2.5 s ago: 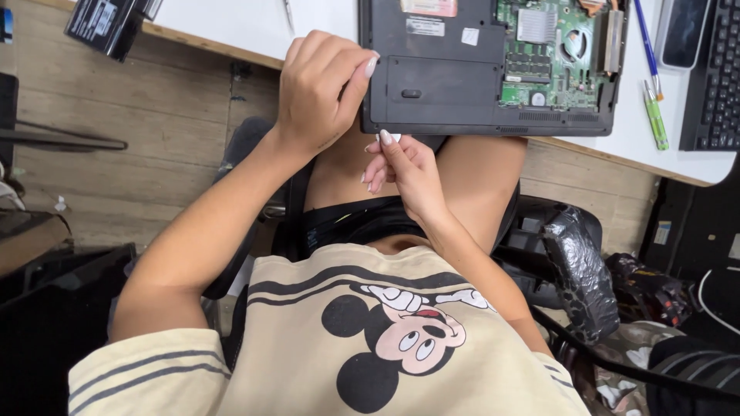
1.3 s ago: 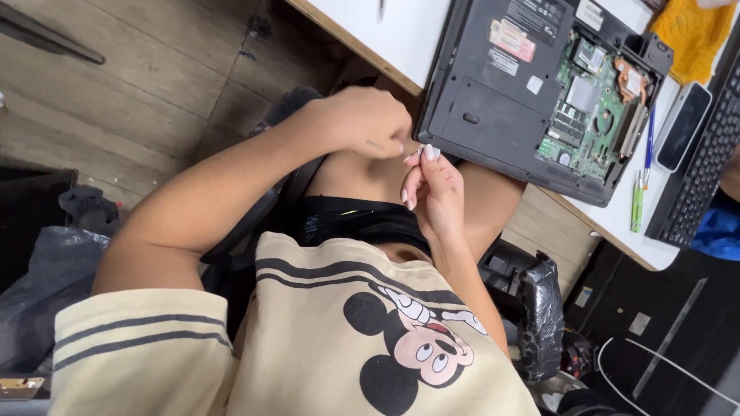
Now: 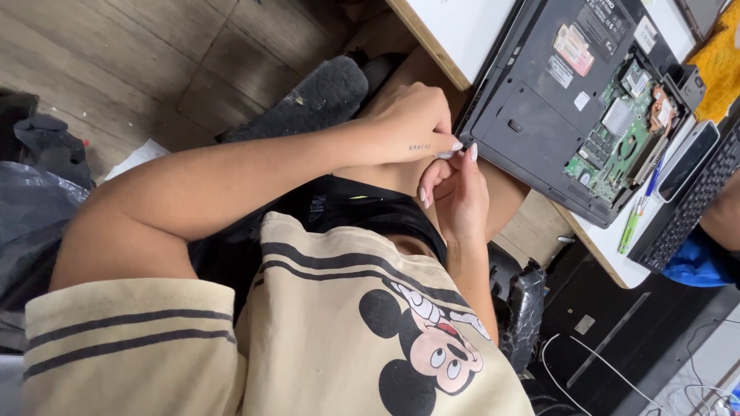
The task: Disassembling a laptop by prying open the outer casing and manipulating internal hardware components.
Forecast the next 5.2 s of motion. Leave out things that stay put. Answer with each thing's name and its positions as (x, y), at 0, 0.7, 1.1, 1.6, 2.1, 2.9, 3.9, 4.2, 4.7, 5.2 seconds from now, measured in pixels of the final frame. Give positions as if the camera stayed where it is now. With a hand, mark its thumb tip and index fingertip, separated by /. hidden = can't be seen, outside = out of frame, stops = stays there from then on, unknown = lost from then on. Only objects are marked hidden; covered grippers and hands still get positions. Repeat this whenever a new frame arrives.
small pale plastic pry pick: (452, 154) (453, 123) (450, 134) (453, 130) (447, 141) (441, 168) (443, 133) stops
left hand: (451, 144)/(434, 158) (459, 123)/(432, 145) (469, 114)/(431, 143) (480, 99)/(441, 124) (466, 124)/(443, 140) (433, 172)/(426, 172) (442, 129)/(430, 146) (441, 125)/(431, 141) (437, 117)/(426, 134) (437, 114)/(421, 134)
right hand: (473, 154)/(426, 148) (483, 155)/(451, 160) (488, 158)/(456, 163) (471, 154)/(440, 160) (444, 148)/(431, 152) (447, 170)/(441, 176) (459, 162)/(441, 173) (465, 165)/(446, 174) (470, 165)/(451, 173) (474, 162)/(454, 171)

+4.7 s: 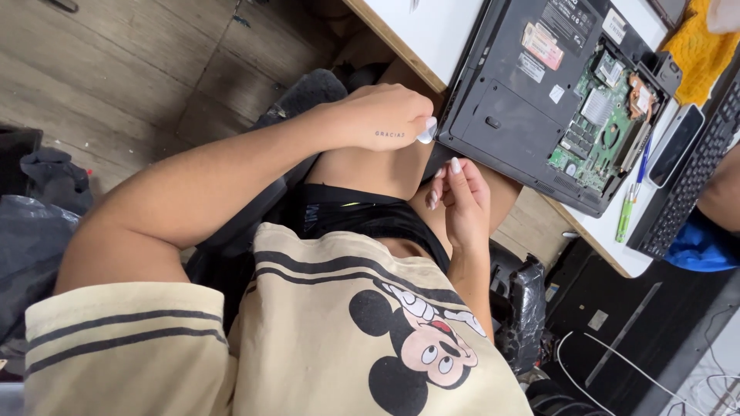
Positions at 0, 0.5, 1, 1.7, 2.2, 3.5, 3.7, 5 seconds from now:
small pale plastic pry pick: (427, 133) (430, 133) (433, 128) (434, 123) (435, 126) (436, 126) (435, 126) (444, 98)
left hand: (419, 121)/(411, 137) (419, 118)/(405, 137) (425, 111)/(416, 131) (430, 108)/(422, 127) (426, 113)/(416, 129) (435, 114)/(429, 125) (436, 115)/(428, 124) (443, 85)/(430, 105)
right hand: (456, 164)/(439, 173) (460, 161)/(441, 171) (458, 163)/(440, 164) (460, 162)/(441, 163) (464, 164)/(443, 153) (461, 176)/(443, 148) (470, 185)/(445, 148) (480, 163)/(432, 140)

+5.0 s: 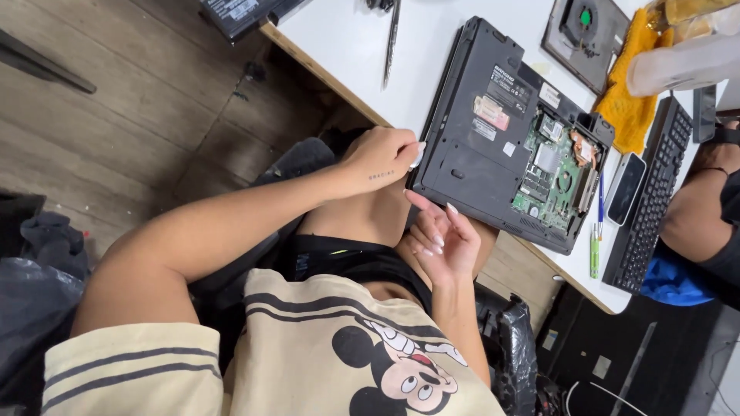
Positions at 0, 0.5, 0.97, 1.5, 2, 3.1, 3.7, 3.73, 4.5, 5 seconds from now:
small pale plastic pry pick: (417, 156) (418, 157) hidden hidden hidden hidden (422, 127) (422, 126) hidden hidden
left hand: (415, 146)/(406, 162) (419, 147)/(405, 164) (415, 134)/(398, 158) (425, 119)/(409, 145) (433, 121)/(417, 144) (423, 126)/(404, 145) (414, 127)/(395, 132) (410, 126)/(395, 130) (394, 111)/(404, 125) (411, 112)/(411, 121)
right hand: (451, 209)/(409, 191) (449, 209)/(407, 190) (449, 206)/(405, 191) (448, 207)/(403, 191) (454, 219)/(422, 203) (606, 213)/(601, 209) (614, 238)/(610, 235) (613, 238)/(609, 237) (608, 215)/(598, 213) (598, 178)/(582, 187)

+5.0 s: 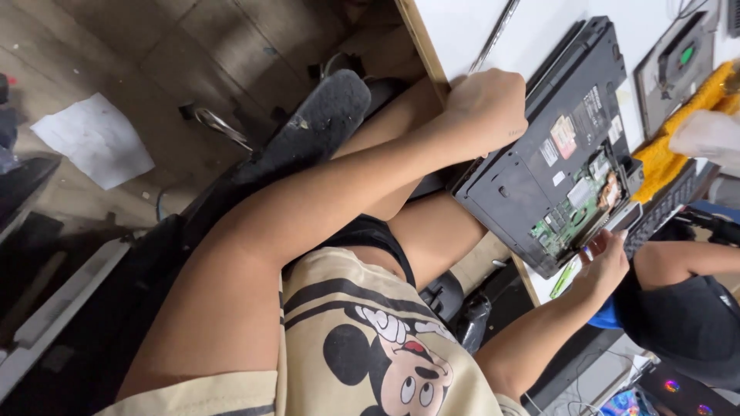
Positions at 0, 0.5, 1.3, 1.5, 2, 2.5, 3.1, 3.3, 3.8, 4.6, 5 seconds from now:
black laptop with exposed motherboard: (557, 156) (572, 148) (573, 148) (571, 150) (568, 150) (565, 152) (578, 156) (585, 165) (554, 166) (530, 156) (530, 156)
small pale plastic pry pick: hidden hidden hidden hidden hidden hidden (560, 89) (590, 102) (622, 138) (590, 290) (582, 272)
left hand: (499, 112)/(500, 128) (501, 114)/(501, 117) (491, 123)/(502, 119) (493, 121)/(499, 120) (494, 119)/(498, 124) (491, 123)/(501, 121) (556, 84)/(537, 108) (594, 97)/(570, 107) (643, 138)/(615, 123) (602, 284)/(585, 289) (637, 172)/(624, 151)
right hand: (625, 233)/(601, 231) (629, 216)/(609, 250) (628, 215)/(610, 249) (629, 216)/(611, 250) (627, 214)/(609, 250) (627, 213)/(610, 249) (635, 220)/(619, 254) (639, 228)/(623, 260) (627, 242)/(623, 234) (588, 293)/(586, 290) (583, 278)/(583, 264)

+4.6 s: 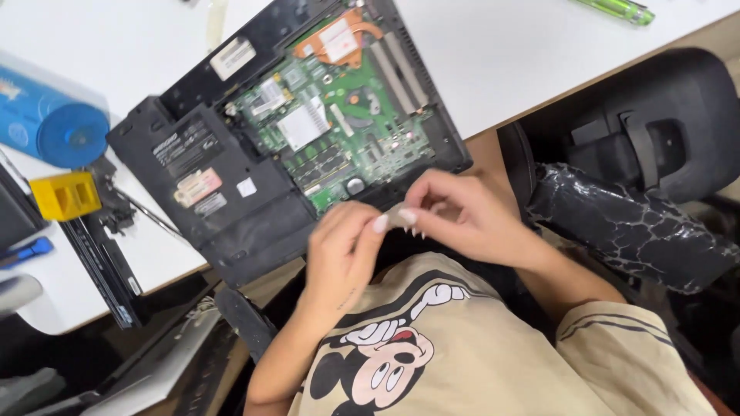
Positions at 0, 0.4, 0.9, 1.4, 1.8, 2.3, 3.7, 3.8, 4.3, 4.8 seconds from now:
black laptop with exposed motherboard: (291, 141) (291, 141) (300, 142) (298, 144) (297, 153) (302, 153) (320, 118) (320, 117) (344, 84) (347, 90)
small pale plastic pry pick: (395, 216) (490, 103) (465, 99) (442, 72) (437, 75) (433, 79) (432, 84) (431, 82) (430, 83) (455, 118)
left hand: (373, 213)/(380, 229) (182, 217)/(174, 217) (215, 171)/(155, 186) (206, 167)/(151, 195) (184, 173)/(148, 203) (166, 181)/(166, 206) (179, 181)/(144, 199) (180, 182)/(143, 200) (194, 174)/(144, 185) (392, 229)/(378, 197)
right hand: (407, 213)/(407, 209) (491, 115)/(486, 86) (471, 101)/(475, 109) (450, 70)/(457, 94) (443, 72)/(456, 98) (441, 81)/(458, 99) (433, 73)/(450, 98) (435, 75)/(454, 95) (444, 76)/(449, 95) (463, 118)/(474, 136)

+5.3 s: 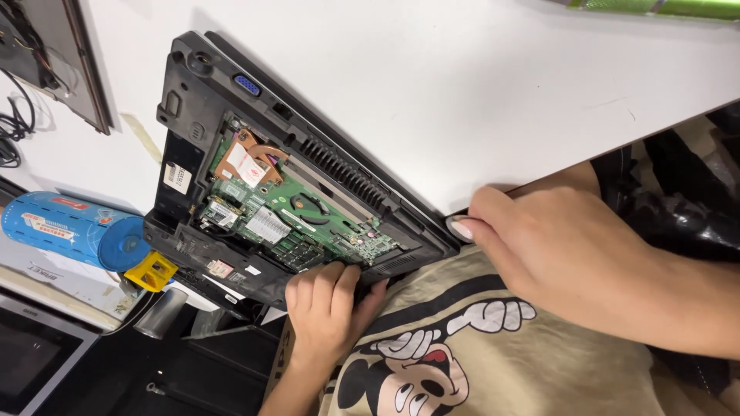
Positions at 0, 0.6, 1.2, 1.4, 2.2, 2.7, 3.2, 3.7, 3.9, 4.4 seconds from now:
black laptop with exposed motherboard: (280, 199) (285, 198) (288, 196) (287, 196) (274, 205) (267, 205) (265, 207) (256, 213) stops
small pale plastic pry pick: (457, 225) (458, 237) (456, 243) (455, 235) (360, 156) (335, 133) (316, 115) (305, 113) (307, 110) (313, 120)
left hand: (383, 279)/(354, 270) (387, 275)/(355, 266) (384, 277)/(362, 269) (383, 278)/(361, 269) (381, 282)/(361, 276) (378, 281)/(359, 280) (384, 278)/(358, 288) (373, 273)/(350, 285) stops
right hand: (467, 231)/(489, 247) (467, 230)/(483, 246) (463, 237)/(490, 255) (461, 229)/(482, 244) (368, 146)/(387, 162) (343, 115)/(363, 142) (314, 95)/(341, 119) (306, 97)/(331, 118) (304, 90)/(329, 114) (317, 105)/(341, 129)

